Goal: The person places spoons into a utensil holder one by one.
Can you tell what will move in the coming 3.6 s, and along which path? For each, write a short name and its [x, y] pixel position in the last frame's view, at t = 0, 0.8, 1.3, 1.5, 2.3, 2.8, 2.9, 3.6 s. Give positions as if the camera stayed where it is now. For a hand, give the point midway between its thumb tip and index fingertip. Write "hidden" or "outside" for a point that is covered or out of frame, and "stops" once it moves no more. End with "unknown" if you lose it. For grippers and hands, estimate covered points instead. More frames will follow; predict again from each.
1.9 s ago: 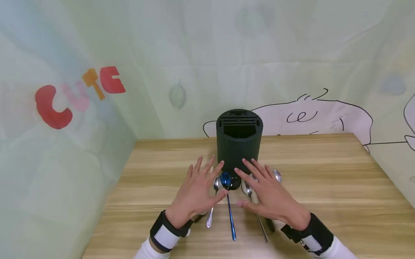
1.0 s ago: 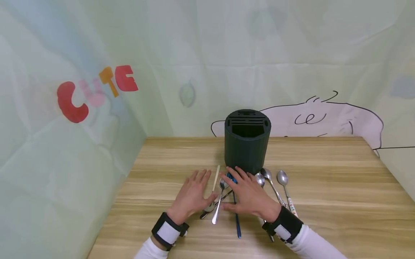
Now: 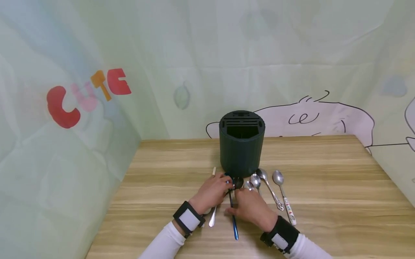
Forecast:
blue metallic spoon: [232, 206] [234, 203] [234, 195] [236, 189] [241, 172] [241, 165] [243, 160] [246, 127]
left hand: [221, 190] [219, 193] [220, 185] [225, 179] [232, 164] [233, 159] [234, 156] [234, 129]
right hand: [223, 204] [231, 209] [229, 201] [229, 195] [232, 181] [238, 162] [238, 154] [236, 125]

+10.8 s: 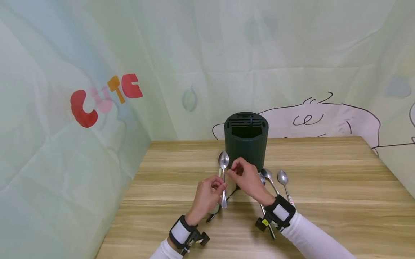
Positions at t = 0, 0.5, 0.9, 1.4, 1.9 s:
small silver spoon: [224, 179] [230, 176] [235, 166] [241, 147] [244, 126]
left hand: [218, 184] [223, 182] [229, 171] [234, 153] [236, 132]
right hand: [222, 169] [221, 170] [226, 161] [234, 144] [236, 123]

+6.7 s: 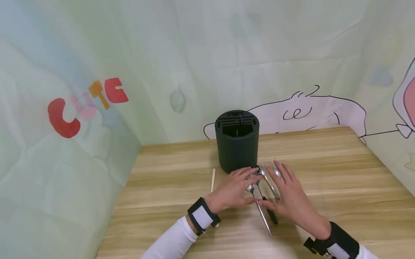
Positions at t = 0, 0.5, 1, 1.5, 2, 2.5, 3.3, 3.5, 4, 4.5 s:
long silver spoon: [259, 206] [259, 206] [258, 206] [257, 209] [257, 211] [254, 204] [253, 182] [250, 183] [247, 176] [243, 157]
left hand: [251, 186] [251, 194] [249, 199] [245, 204] [243, 205] [247, 200] [240, 172] [240, 175] [239, 171] [235, 154]
right hand: [254, 184] [253, 193] [250, 207] [254, 210] [253, 214] [254, 213] [245, 191] [243, 192] [240, 169] [237, 149]

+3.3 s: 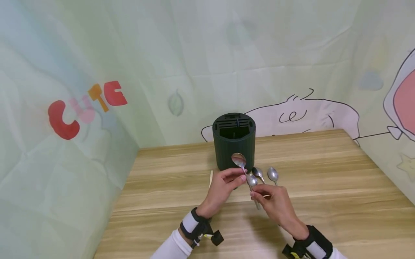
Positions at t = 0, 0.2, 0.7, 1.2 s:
long silver spoon: [249, 182] [247, 183] [244, 176] [239, 157]
left hand: [237, 173] [237, 176] [236, 171] [231, 154]
right hand: [242, 192] [240, 192] [237, 169] [234, 149]

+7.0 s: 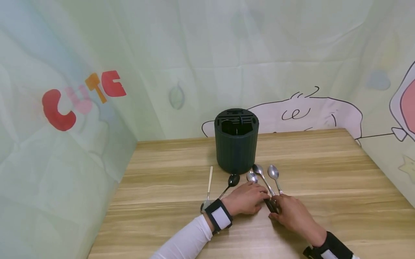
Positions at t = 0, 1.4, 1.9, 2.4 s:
black-handled silver spoon: [265, 198] [262, 192] [259, 179] [257, 180]
left hand: [257, 200] [257, 172] [238, 159] [249, 178]
right hand: [262, 208] [260, 199] [255, 190] [250, 190]

